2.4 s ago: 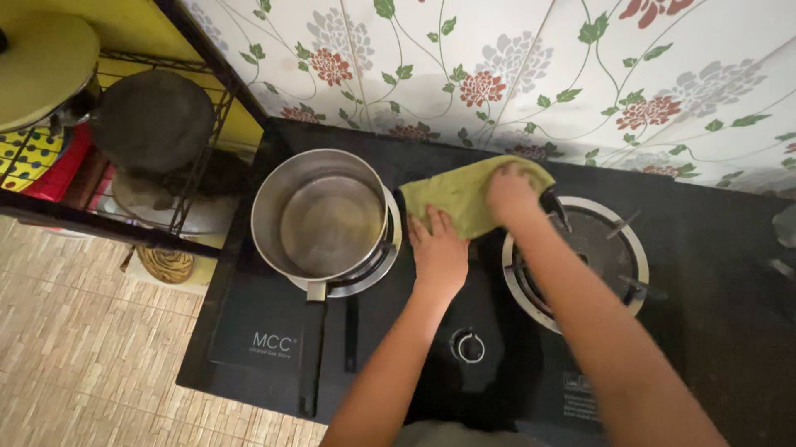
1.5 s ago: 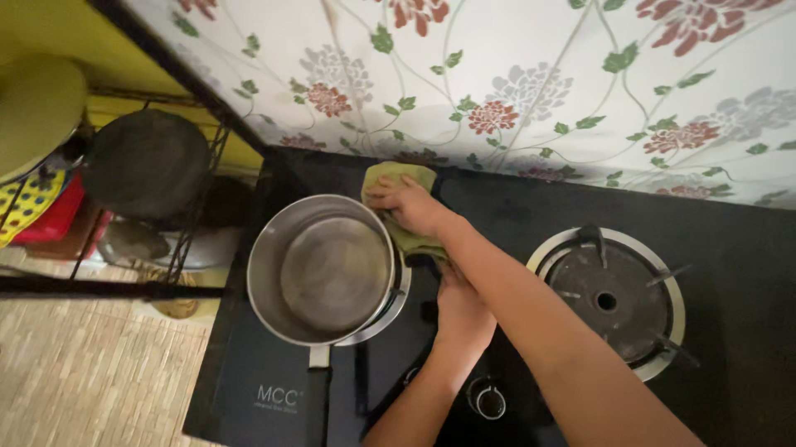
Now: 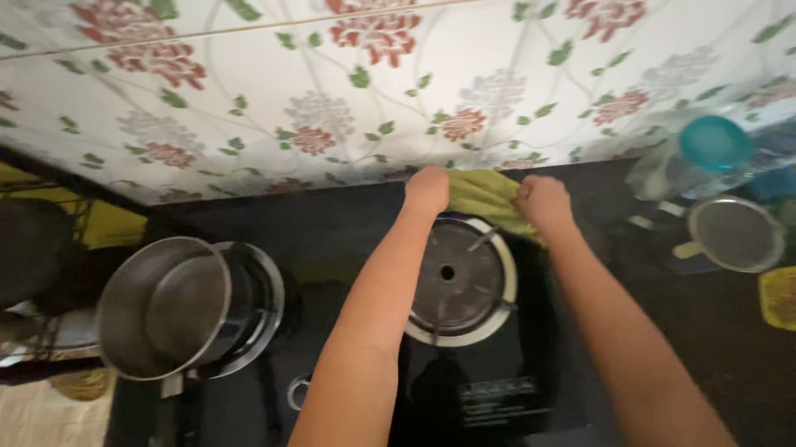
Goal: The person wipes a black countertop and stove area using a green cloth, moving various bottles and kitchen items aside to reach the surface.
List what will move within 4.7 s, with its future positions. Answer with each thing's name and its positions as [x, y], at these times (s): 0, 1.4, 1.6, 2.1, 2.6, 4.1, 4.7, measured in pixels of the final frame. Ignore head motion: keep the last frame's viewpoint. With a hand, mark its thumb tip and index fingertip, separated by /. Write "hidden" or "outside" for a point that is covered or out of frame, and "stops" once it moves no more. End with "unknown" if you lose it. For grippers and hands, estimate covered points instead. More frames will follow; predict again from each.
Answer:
green cloth: [485, 199] [536, 311] [543, 355] [515, 396] [493, 423] [496, 401] [470, 383]
left hand: [439, 187]/[440, 186] [571, 279]/[545, 233] [587, 321]/[558, 272] [544, 406]/[511, 352] [450, 401]/[460, 358] [495, 427]/[467, 380] [473, 402]/[432, 356]
right hand: [518, 198]/[522, 195] [543, 380]/[548, 349] [550, 422]/[554, 391] outside/[558, 431] outside/[558, 435] [516, 411]/[513, 365] [489, 394]/[496, 345]

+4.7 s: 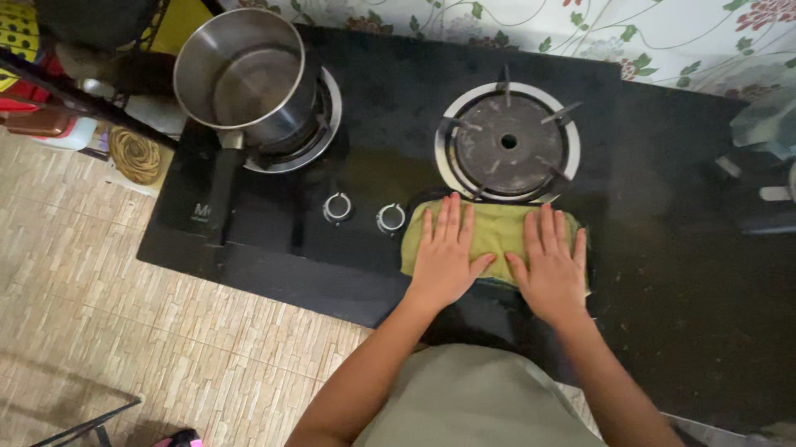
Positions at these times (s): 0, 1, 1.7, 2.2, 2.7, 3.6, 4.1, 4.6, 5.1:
green cloth: [495, 241] [399, 261] [292, 236] [302, 241] [380, 261] [420, 269] [516, 243] [556, 205] [583, 154]
left hand: [493, 257]/[467, 205] [377, 309]/[373, 249] [299, 248]/[281, 202] [311, 256]/[297, 207] [371, 310]/[374, 251] [404, 311]/[413, 264] [484, 295]/[492, 237] [561, 289]/[565, 221] [617, 253]/[608, 189]
right hand: [509, 257]/[532, 214] [417, 272]/[437, 232] [329, 241]/[334, 185] [333, 251]/[332, 200] [425, 248]/[417, 223] [442, 237]/[426, 214] [550, 217]/[567, 184] [585, 149]/[592, 112] [580, 105]/[585, 69]

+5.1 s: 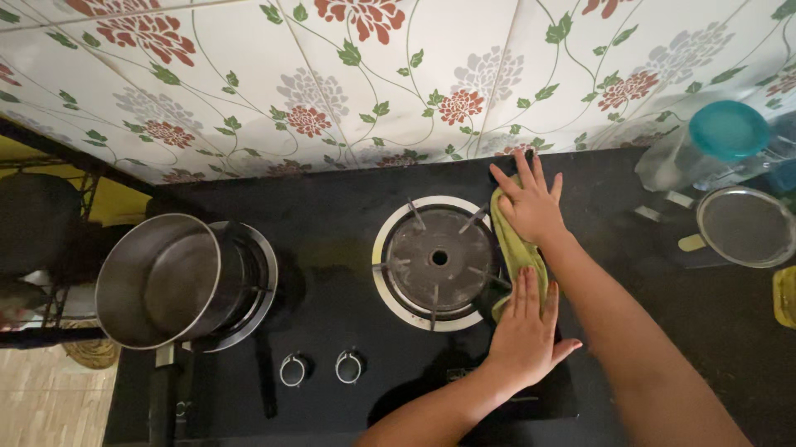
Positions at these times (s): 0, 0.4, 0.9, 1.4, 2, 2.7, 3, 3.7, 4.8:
green cloth: [517, 248] [516, 277] [489, 349] [376, 331] [318, 255] [386, 192] [441, 177] [470, 193] [376, 174]
left hand: [578, 345]/[549, 283] [545, 380]/[528, 312] [472, 401]/[451, 350] [375, 322]/[357, 302] [314, 267]/[298, 248] [368, 218]/[374, 209] [412, 203]/[420, 195] [424, 187]/[447, 177] [355, 190]/[356, 164]
right hand: [501, 199]/[494, 168] [510, 228]/[522, 186] [511, 332]/[530, 303] [381, 387]/[378, 355] [332, 272]/[325, 258] [423, 172]/[421, 169] [484, 163]/[479, 160] [510, 201]/[506, 194] [399, 174]/[411, 173]

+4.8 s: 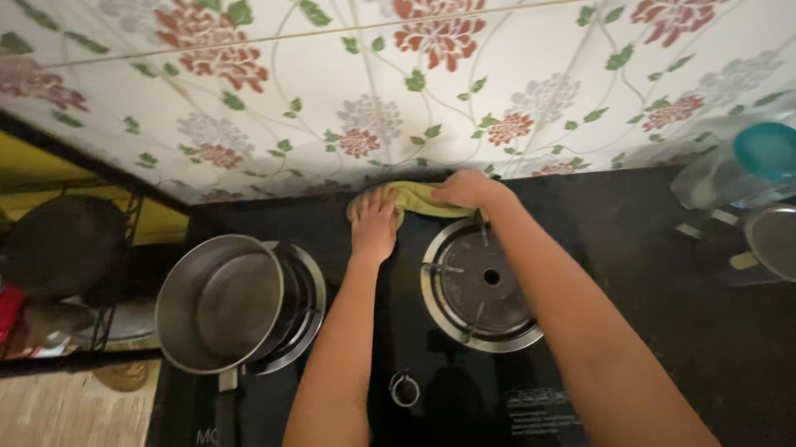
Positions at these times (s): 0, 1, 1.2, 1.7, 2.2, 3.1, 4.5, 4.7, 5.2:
green cloth: [413, 200] [360, 273] [364, 299] [392, 359] [389, 325] [546, 413] [565, 345] [569, 314] [563, 271]
left hand: [393, 216]/[395, 190] [364, 301]/[353, 266] [366, 322]/[361, 289] [372, 388]/[381, 347] [384, 348]/[386, 314] [500, 443]/[517, 427] outside/[571, 380] [631, 430]/[596, 354] [645, 370]/[597, 298]
right hand: [436, 199]/[445, 198] [386, 301]/[381, 291] [398, 332]/[388, 321] [444, 412]/[426, 382] [417, 377]/[404, 353] [604, 426]/[598, 409] [563, 312]/[570, 278] [566, 275]/[565, 242] [544, 231]/[540, 200]

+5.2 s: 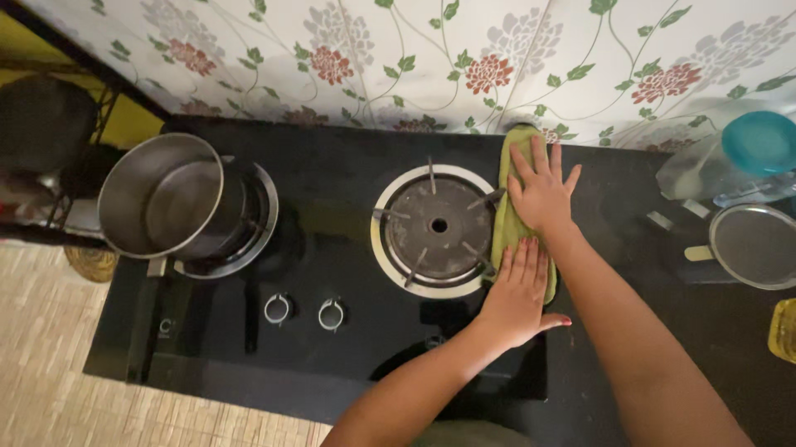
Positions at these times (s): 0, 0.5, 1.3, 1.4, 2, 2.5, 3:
green cloth: [517, 221] [505, 294] [356, 318] [331, 325] [182, 307] [169, 300] [173, 281]
left hand: [569, 324]/[541, 250] [522, 405]/[511, 331] [347, 394]/[332, 338] [318, 381]/[301, 330] [180, 297]/[163, 285] [166, 309]/[140, 270] [161, 280]/[142, 241]
right hand: [511, 181]/[514, 148] [515, 253]/[533, 220] [345, 320]/[375, 285] [320, 327]/[354, 292] [195, 355]/[211, 317] [188, 344]/[201, 293] [181, 334]/[196, 278]

